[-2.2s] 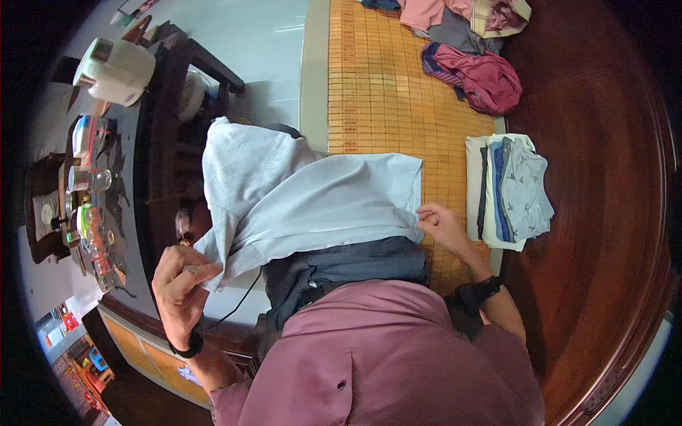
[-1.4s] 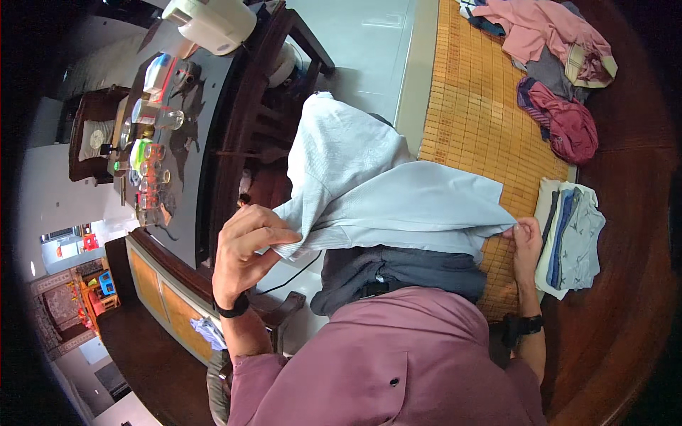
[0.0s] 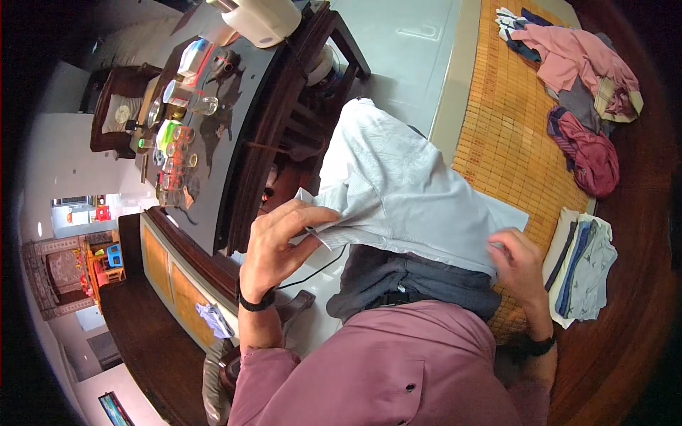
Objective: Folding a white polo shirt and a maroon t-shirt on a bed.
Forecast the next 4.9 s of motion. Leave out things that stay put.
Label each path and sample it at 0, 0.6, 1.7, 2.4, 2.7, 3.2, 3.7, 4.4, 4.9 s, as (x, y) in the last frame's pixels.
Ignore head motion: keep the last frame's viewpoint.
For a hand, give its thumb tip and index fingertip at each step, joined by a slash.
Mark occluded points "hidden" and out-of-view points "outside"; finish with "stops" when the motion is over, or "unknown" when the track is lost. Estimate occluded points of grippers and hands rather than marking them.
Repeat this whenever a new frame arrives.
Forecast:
white polo shirt: (410, 194) (391, 180) (373, 174) (371, 171) (375, 175) (376, 173) (377, 173) (402, 191) (427, 208)
left hand: (321, 239)/(332, 214) (331, 234)/(347, 220) (343, 252)/(348, 242) (351, 236)/(356, 223) (345, 234)/(348, 220) (348, 224)/(352, 190) (341, 224)/(347, 209) (332, 243)/(348, 225) (317, 247)/(326, 233)
right hand: (489, 251)/(493, 243) (393, 215)/(396, 207) (388, 188)/(396, 185) (388, 218)/(386, 204) (386, 218)/(385, 207) (378, 214)/(380, 206) (381, 221)/(389, 206) (418, 241)/(420, 221) (517, 264)/(520, 260)

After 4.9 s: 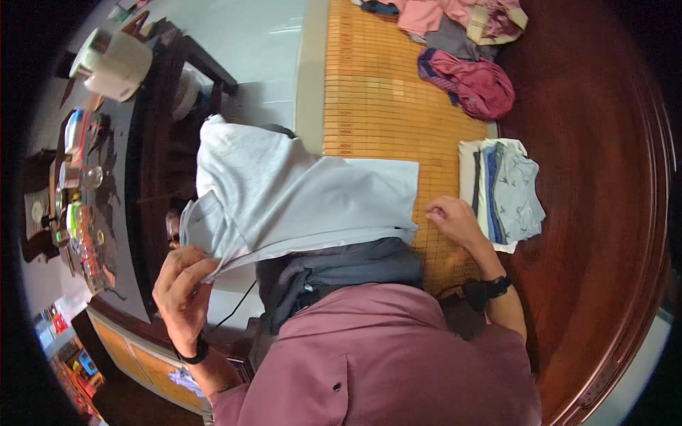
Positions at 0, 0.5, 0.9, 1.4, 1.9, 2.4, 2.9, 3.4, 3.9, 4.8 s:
white polo shirt: (298, 199) (306, 201) (308, 202) (302, 198) (322, 76) outside (380, 103) (377, 117) (380, 121) (379, 114)
left hand: (212, 279)/(210, 263) (208, 277)/(204, 264) (202, 279)/(205, 260) (199, 269)/(199, 249) (189, 32)/(192, 25) outside (309, 91)/(316, 89) (301, 91)/(305, 93) (305, 95)/(309, 92) (314, 91)/(319, 87)
right hand: (430, 215)/(432, 209) (428, 214)/(427, 205) (414, 237)/(416, 224) (425, 224)/(425, 216) (505, 107)/(511, 101) (564, 126)/(574, 110) (417, 240)/(417, 235) (415, 247)/(423, 234) (456, 205)/(462, 194) (411, 211)/(416, 208)

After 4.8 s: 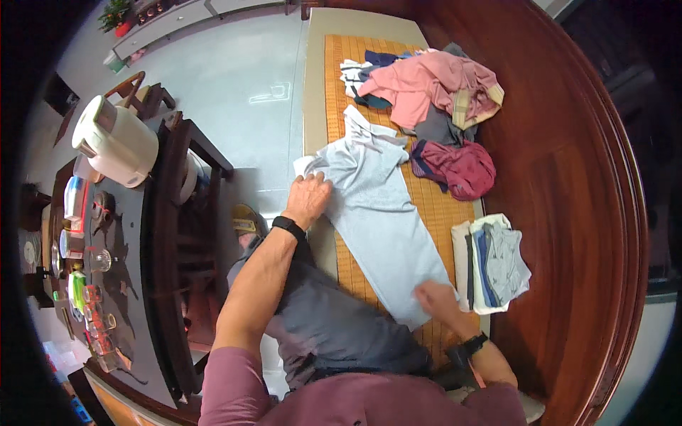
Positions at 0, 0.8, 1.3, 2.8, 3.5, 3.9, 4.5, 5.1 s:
white polo shirt: (379, 213) (375, 213) (370, 205) (372, 196) (366, 198) (369, 202) (374, 198) (363, 203)
left hand: (319, 194)/(323, 189) (334, 176)/(335, 175) (298, 175)/(295, 175) (303, 174)/(297, 168) (324, 180)/(324, 155) (325, 195)/(323, 164) (326, 183)/(323, 163) (315, 171)/(312, 167)
right hand: (415, 295)/(418, 291) (387, 153)/(392, 145) (381, 122)/(385, 119) (334, 214)/(331, 203) (377, 209)/(387, 194) (410, 202)/(415, 200) (385, 151)/(393, 143) (396, 178)/(412, 162)

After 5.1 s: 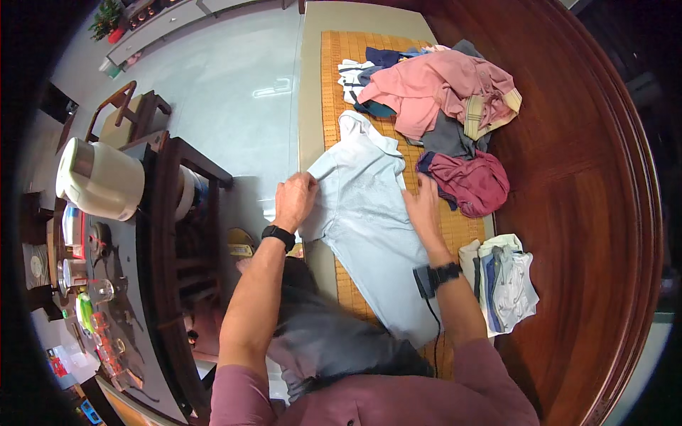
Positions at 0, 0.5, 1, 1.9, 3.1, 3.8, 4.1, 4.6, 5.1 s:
white polo shirt: (368, 222) (374, 225) (374, 230) (378, 253) (462, 72) (392, 219) (386, 234) (402, 235) (401, 242)
left hand: (316, 188)/(313, 183) (314, 195)/(309, 188) (303, 182)/(297, 179) (269, 144)/(282, 129) outside (269, 242)/(272, 242) (286, 277)/(288, 270) (317, 301)/(317, 293) (348, 299)/(349, 292)
right hand: (405, 193)/(422, 176) (428, 283)/(436, 274) (434, 283)/(442, 277) (406, 281)/(418, 264) (601, 146)/(597, 116) (456, 287)/(450, 283) (446, 305)/(442, 301) (442, 311)/(440, 302) (408, 307)/(409, 290)

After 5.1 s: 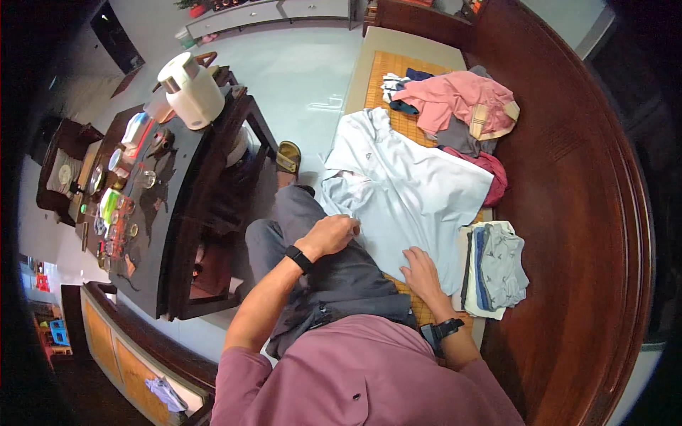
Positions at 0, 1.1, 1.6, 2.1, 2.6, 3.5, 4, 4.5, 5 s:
white polo shirt: (405, 200) (390, 194) (400, 199) (389, 199) (395, 200) (395, 202) (393, 208) (390, 203) (391, 197)
left hand: (352, 234)/(354, 231) (293, 227)/(297, 217) (332, 180)/(328, 174) (299, 183)/(295, 172) (301, 226)/(298, 225) (291, 229)/(291, 221) (287, 229)/(288, 212) (290, 239)/(291, 226) (290, 246)/(289, 233)
right hand: (404, 270)/(407, 252) (388, 272)/(392, 245) (392, 281)/(400, 256) (393, 285)/(401, 259) (424, 299)/(435, 280) (463, 244)/(474, 245) (466, 254)/(476, 253) (494, 189)/(497, 194) (397, 237)/(399, 231)

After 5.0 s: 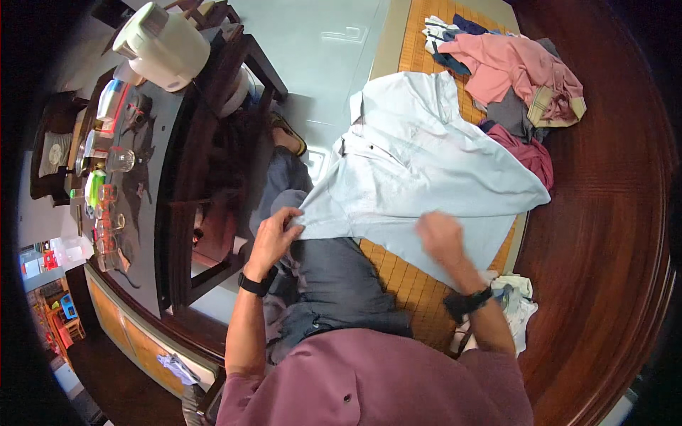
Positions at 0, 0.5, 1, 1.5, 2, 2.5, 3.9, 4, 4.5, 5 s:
white polo shirt: (426, 179) (431, 182) (428, 183) (443, 165) (435, 160) (443, 158) (445, 154) (446, 155) (436, 157) (444, 160)
left hand: (299, 230)/(298, 214) (285, 198)/(285, 193) (294, 214)/(297, 212) (345, 136)/(347, 124) (347, 150)/(344, 146) (344, 141)/(339, 134) (352, 147)/(344, 141) (350, 147)/(343, 142) (319, 150)/(313, 155) (370, 135)/(375, 115)
right hand: (426, 225)/(428, 219) (455, 276)/(458, 270) (466, 281)/(467, 272) (511, 241)/(510, 236) (412, 192)/(419, 176) (402, 158)/(407, 161) (422, 144)/(433, 139) (418, 151)/(431, 142) (438, 194)/(450, 198) (474, 204)/(485, 202)

